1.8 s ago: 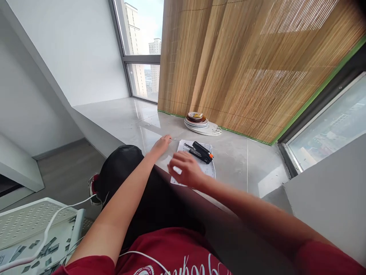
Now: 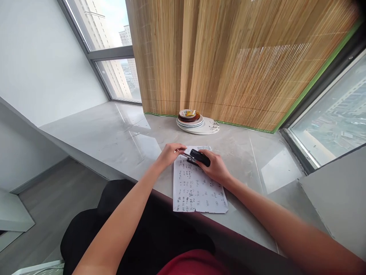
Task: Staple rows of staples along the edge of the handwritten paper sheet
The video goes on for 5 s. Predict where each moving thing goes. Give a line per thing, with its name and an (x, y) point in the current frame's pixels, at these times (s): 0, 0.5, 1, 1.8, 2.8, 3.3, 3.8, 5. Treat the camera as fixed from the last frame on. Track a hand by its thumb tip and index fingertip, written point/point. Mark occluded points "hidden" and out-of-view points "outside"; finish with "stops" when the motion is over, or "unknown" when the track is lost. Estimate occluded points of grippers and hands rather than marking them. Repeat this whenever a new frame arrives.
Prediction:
left hand: (184, 151)/(188, 150) (184, 151)/(187, 148) (186, 154)/(188, 155) (164, 148)/(168, 144) (181, 150)/(184, 152) (181, 156)/(187, 155) (184, 153)/(186, 153) (185, 155)/(185, 157)

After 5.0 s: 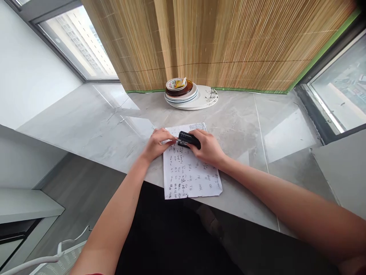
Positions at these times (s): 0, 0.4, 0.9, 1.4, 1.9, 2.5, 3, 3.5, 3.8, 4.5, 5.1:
black stapler with orange button: (189, 140) (188, 140) (189, 140) (189, 140) (189, 140) (188, 139) (189, 140) (190, 139) (192, 140) (186, 146) (186, 148)
left hand: (176, 140)/(177, 143) (178, 139)/(177, 136) (179, 140)/(179, 136) (171, 131)/(174, 135) (173, 134)/(174, 131) (178, 139)/(176, 136) (177, 141)/(176, 134) (171, 139)/(170, 137) (172, 141)/(170, 136) (170, 138)/(177, 139) (164, 137)/(174, 136)
right hand: (190, 144)/(187, 138) (190, 144)/(187, 138) (190, 144)/(186, 138) (190, 144)/(186, 138) (189, 144)/(186, 138) (189, 144)/(186, 137) (189, 144)/(187, 137) (189, 143)/(187, 137) (190, 145)/(186, 139) (186, 150)/(181, 143) (194, 133)/(191, 135)

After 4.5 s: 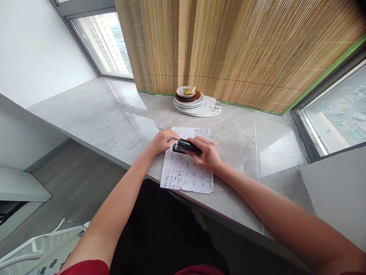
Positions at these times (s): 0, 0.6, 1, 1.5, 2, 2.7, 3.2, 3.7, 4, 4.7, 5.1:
black stapler with orange button: (188, 147) (188, 148) (188, 148) (188, 148) (187, 148) (186, 147) (190, 138) (190, 142) (194, 138) stops
short strip of staples: hidden hidden hidden hidden hidden hidden hidden hidden (176, 135) (180, 138) (185, 145)
left hand: (173, 138)/(180, 140) (168, 136)/(177, 138) (168, 135)/(176, 136) (167, 135)/(177, 136) (167, 135)/(177, 136) (168, 135)/(175, 136) (173, 136)/(176, 134) (174, 137)/(174, 139) (174, 138)/(177, 136) (175, 139)/(177, 140) (180, 147)/(177, 146)
right hand: (188, 150)/(184, 143) (197, 136)/(193, 138) (205, 132)/(204, 141) (205, 139)/(207, 149) (201, 142)/(209, 151) (186, 152)/(187, 147) (197, 145)/(191, 140) (191, 151)/(183, 148) (196, 143)/(186, 142) (190, 140)/(194, 135) (184, 150)/(183, 145)

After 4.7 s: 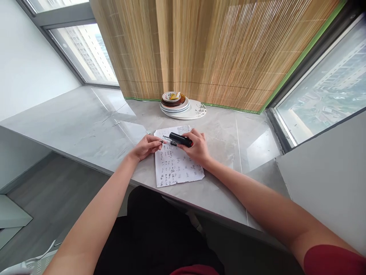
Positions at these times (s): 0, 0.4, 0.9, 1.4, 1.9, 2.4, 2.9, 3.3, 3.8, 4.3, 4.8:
black stapler with orange button: (181, 140) (178, 139) (181, 142) (181, 142) (181, 142) (181, 142) (181, 143) (181, 143) (182, 143) (183, 142) (187, 143)
short strip of staples: (162, 142) (167, 149) (169, 152) (203, 130) (200, 126) stops
short strip of staples: hidden hidden (149, 133) (149, 133) (149, 136) (156, 133) (163, 140) (163, 140) (164, 142) hidden hidden
left hand: (162, 143)/(165, 144) (167, 151)/(165, 150) (169, 155)/(166, 154) (143, 136)/(148, 129) (145, 137)/(150, 135) (159, 136)/(158, 134) (167, 142)/(167, 141) (164, 140)/(167, 138) (166, 142)/(167, 141) (166, 144)/(167, 139) (169, 148)/(165, 135)
right hand: (177, 143)/(181, 137) (172, 153)/(170, 148) (171, 154)/(172, 155) (203, 130)/(203, 133) (209, 126)/(207, 129) (189, 134)/(190, 135) (181, 148)/(177, 140) (181, 147)/(177, 139) (181, 147)/(177, 140) (181, 146)/(177, 139) (183, 148)/(178, 142)

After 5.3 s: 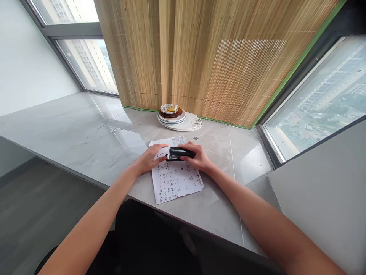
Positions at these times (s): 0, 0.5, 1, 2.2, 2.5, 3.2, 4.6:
black stapler with orange button: (181, 154) (201, 144) (200, 143) (190, 149) (186, 149) (184, 149) (180, 151)
handwritten paper sheet: (174, 171) (174, 172) (170, 167) (160, 162) stops
left hand: (167, 158)/(168, 148) (170, 163)/(176, 155) (176, 153)/(182, 147) (173, 162)/(185, 156) (173, 164)/(185, 158) (173, 165)/(185, 161) (172, 168)/(184, 163)
right hand: (181, 156)/(177, 148) (198, 145)/(196, 137) (199, 143)/(196, 137) (193, 149)/(183, 140) (189, 150)/(177, 142) (188, 151)/(176, 143) (186, 153)/(172, 147)

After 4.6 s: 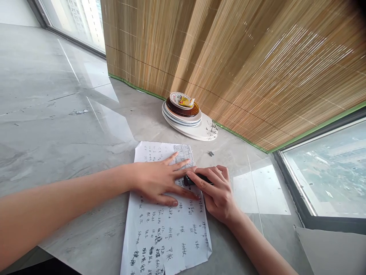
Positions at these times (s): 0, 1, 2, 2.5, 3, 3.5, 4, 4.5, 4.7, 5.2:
black stapler with orange button: (196, 180) (194, 181) (216, 181) (216, 181) (210, 166) (189, 176) (208, 194) (146, 172) (139, 171) (183, 193)
handwritten paper sheet: (166, 212) (166, 212) (166, 212) (166, 212) (166, 212) (166, 212) (200, 233) (124, 206) (115, 206) (172, 231)
left hand: (178, 206)/(198, 201) (176, 206)/(197, 201) (170, 202)/(192, 194) (175, 189)/(179, 191) (166, 137)/(143, 144) (159, 125)/(138, 132) (140, 105)/(123, 118) (113, 91)/(104, 107) (114, 91)/(104, 108) (123, 96)/(112, 112)

